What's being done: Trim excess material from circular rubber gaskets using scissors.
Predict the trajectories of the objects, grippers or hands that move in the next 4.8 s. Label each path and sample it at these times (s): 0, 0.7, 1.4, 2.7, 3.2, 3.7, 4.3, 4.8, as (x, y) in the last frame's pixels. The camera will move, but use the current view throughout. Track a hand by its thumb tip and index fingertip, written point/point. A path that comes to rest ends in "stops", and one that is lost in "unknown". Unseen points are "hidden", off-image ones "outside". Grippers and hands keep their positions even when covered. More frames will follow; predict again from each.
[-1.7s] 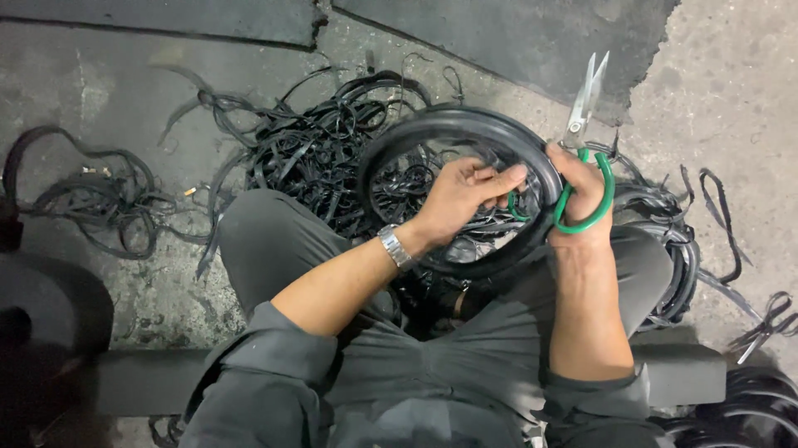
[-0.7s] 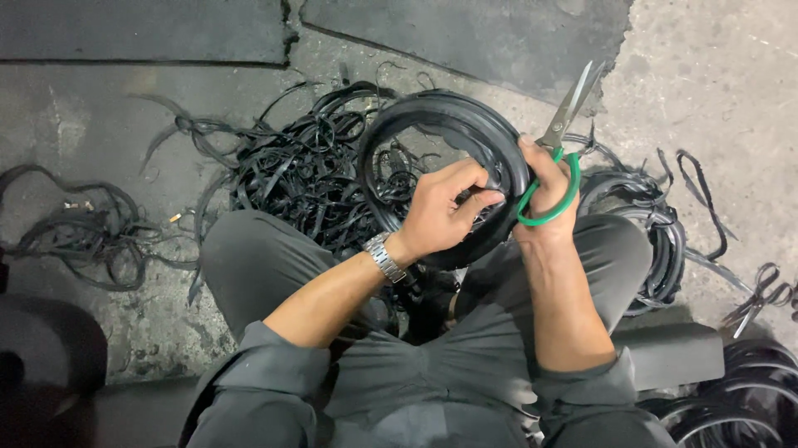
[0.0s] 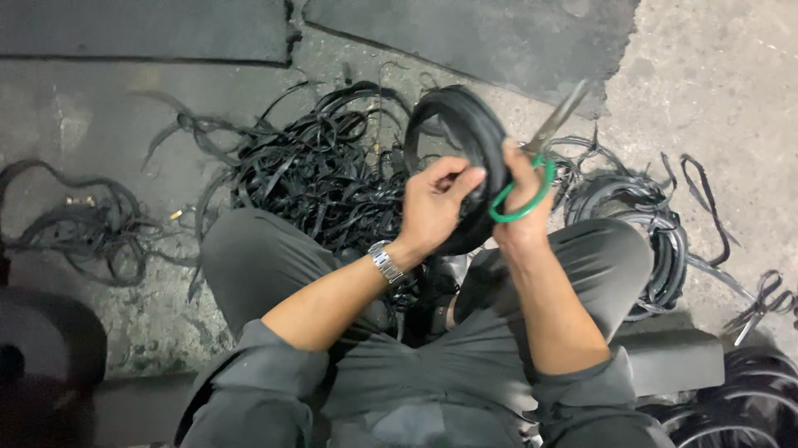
black circular rubber gasket: (455, 169) (548, 118) (538, 138) (520, 146) (513, 155) (486, 173) (479, 165) (228, 49)
green-handled scissors: (532, 152) (652, 145) (674, 145) (654, 149) (641, 145) (681, 163) (576, 149) (749, 239)
left hand: (481, 176)/(477, 174) (437, 237)/(435, 222) (402, 118)/(390, 127) (430, 128)/(419, 99) (446, 154)/(425, 119) (467, 161)/(452, 149) (468, 170)/(454, 155) (182, 66)/(187, 104)
right hand: (511, 144)/(497, 145) (662, 119)/(634, 130) (692, 131)/(655, 160) (660, 140)/(624, 163) (652, 133)/(622, 132) (655, 139)/(672, 137) (544, 152)/(548, 144) (760, 218)/(752, 230)

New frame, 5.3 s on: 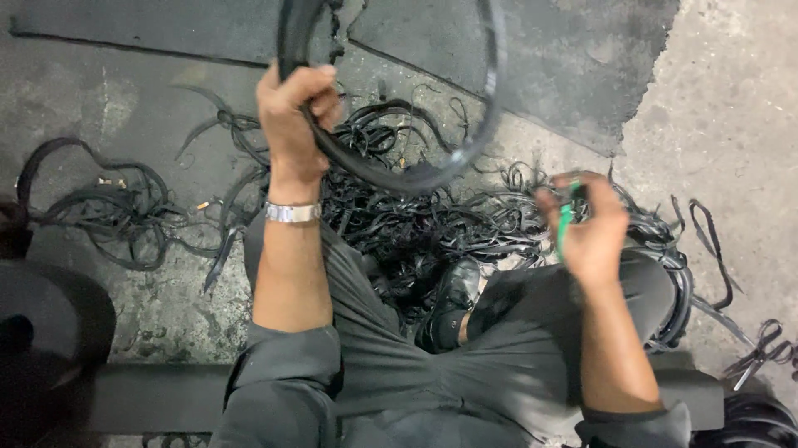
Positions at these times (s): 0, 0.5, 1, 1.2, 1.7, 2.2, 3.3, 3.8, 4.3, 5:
black circular rubber gasket: (389, 75) (463, 112) (486, 99) (449, 127) (405, 107) (437, 112) (501, 151) (481, 178) (498, 195) (455, 201)
green-handled scissors: (570, 209) (459, 200) (477, 176) (539, 166) (565, 169) (568, 163) (637, 167) (585, 176) (638, 190) (570, 195)
left hand: (324, 67)/(310, 91) (397, 106)/(387, 114) (433, 136)/(421, 139) (408, 123)/(397, 123) (355, 103)/(351, 105) (353, 87)/(341, 102) (508, 206)/(501, 205) (378, 87)/(387, 107) (292, 49)/(314, 67) (492, 182)/(489, 185)
right hand: (541, 193)/(563, 184) (428, 218)/(444, 200) (469, 173)/(487, 165) (542, 169)/(557, 162) (540, 161)/(562, 177) (555, 151)/(540, 159) (583, 157)/(612, 167) (530, 178)/(563, 180) (586, 206)/(603, 200) (527, 200)/(542, 204)

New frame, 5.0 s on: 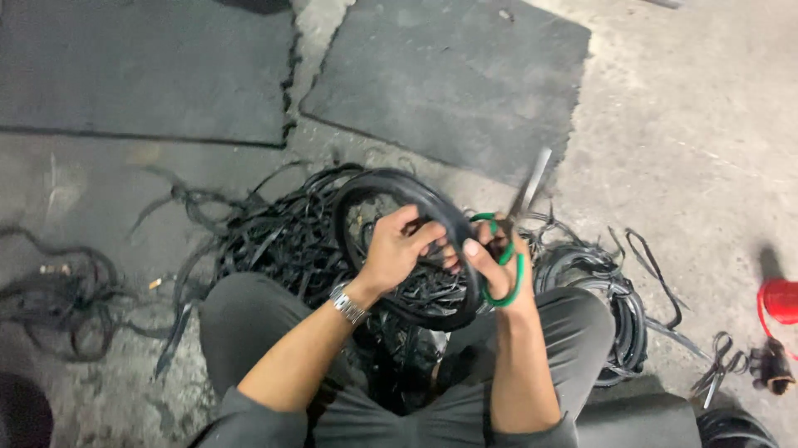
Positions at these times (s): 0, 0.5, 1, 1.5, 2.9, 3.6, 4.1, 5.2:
black circular rubber gasket: (408, 249) (442, 234) (536, 207) (406, 246) (489, 238) (578, 191) (476, 221) (404, 287)
green-handled scissors: (506, 231) (549, 223) (688, 265) (539, 223) (641, 244) (715, 278) (623, 247) (509, 243)
left hand: (440, 228)/(438, 231) (351, 168)/(343, 183) (399, 220)/(389, 198) (469, 218)/(467, 224) (429, 223)/(421, 226) (342, 245)/(312, 244) (472, 229)/(487, 213) (456, 280)/(455, 280)
right hand: (469, 241)/(485, 242) (504, 220)/(517, 223) (683, 261)/(632, 266) (513, 231)/(503, 237) (602, 241)/(601, 251) (722, 275)/(668, 274) (619, 244)/(574, 268) (474, 254)/(483, 252)

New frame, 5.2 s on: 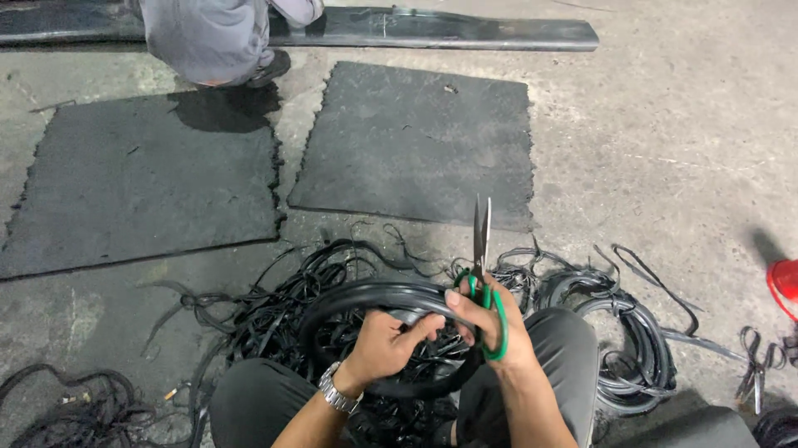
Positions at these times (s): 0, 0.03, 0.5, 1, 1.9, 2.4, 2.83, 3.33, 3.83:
black circular rubber gasket: (393, 339) (386, 342) (396, 350) (504, 316) (549, 211) (511, 245) (458, 300) (424, 296) (410, 326)
green-handled scissors: (481, 280) (483, 280) (492, 272) (617, 249) (693, 252) (658, 265) (556, 245) (485, 240) (490, 257)
left hand: (438, 323)/(439, 323) (439, 324)/(440, 323) (461, 335)/(462, 323) unknown
right hand: (450, 296)/(462, 293) (452, 295)/(463, 293) (465, 287)/(477, 287) (582, 260)/(577, 264) (721, 222)/(678, 253) (663, 242)/(626, 253) (549, 250)/(510, 264) (477, 241)/(468, 275) (483, 258)/(473, 283)

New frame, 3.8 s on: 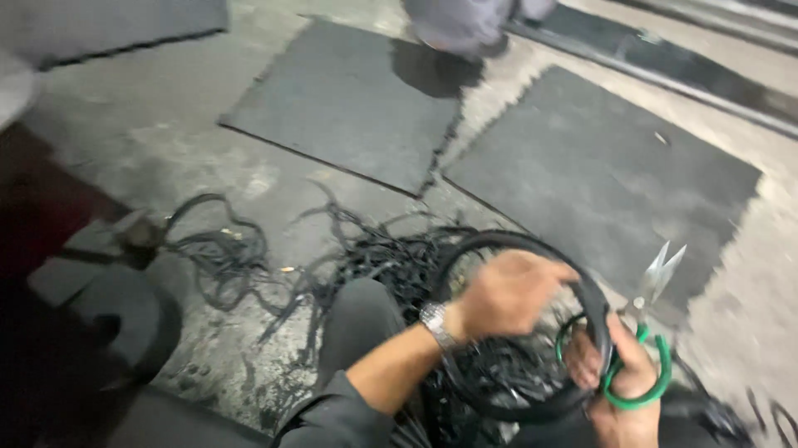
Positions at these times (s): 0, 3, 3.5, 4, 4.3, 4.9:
black circular rubber gasket: (521, 326) hidden hidden (582, 304) (573, 308) (542, 298)
green-handled scissors: (636, 324) hidden hidden (675, 334) (671, 347) (632, 366)

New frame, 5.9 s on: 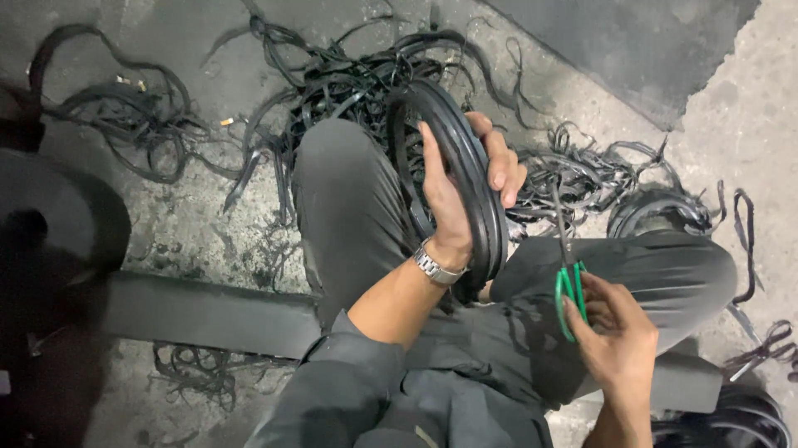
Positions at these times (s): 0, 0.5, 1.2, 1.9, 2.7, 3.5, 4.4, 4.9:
green-handled scissors: (567, 268) (544, 310) (532, 302) (545, 302) (538, 287) (560, 289) (557, 278) (572, 282)
left hand: (419, 122)/(486, 131) (420, 126)/(483, 142) (417, 135)/(482, 142) (413, 136)/(481, 141) (413, 140)/(485, 145) (425, 139)/(499, 147) (442, 147)/(518, 162) (447, 148)/(522, 167)
right hand: (562, 302)/(581, 278) (527, 340)/(571, 304) (521, 330)/(557, 303) (540, 330)/(569, 305) (522, 317)/(561, 283) (559, 318)/(585, 292) (550, 308)/(584, 272) (567, 312)/(597, 280)

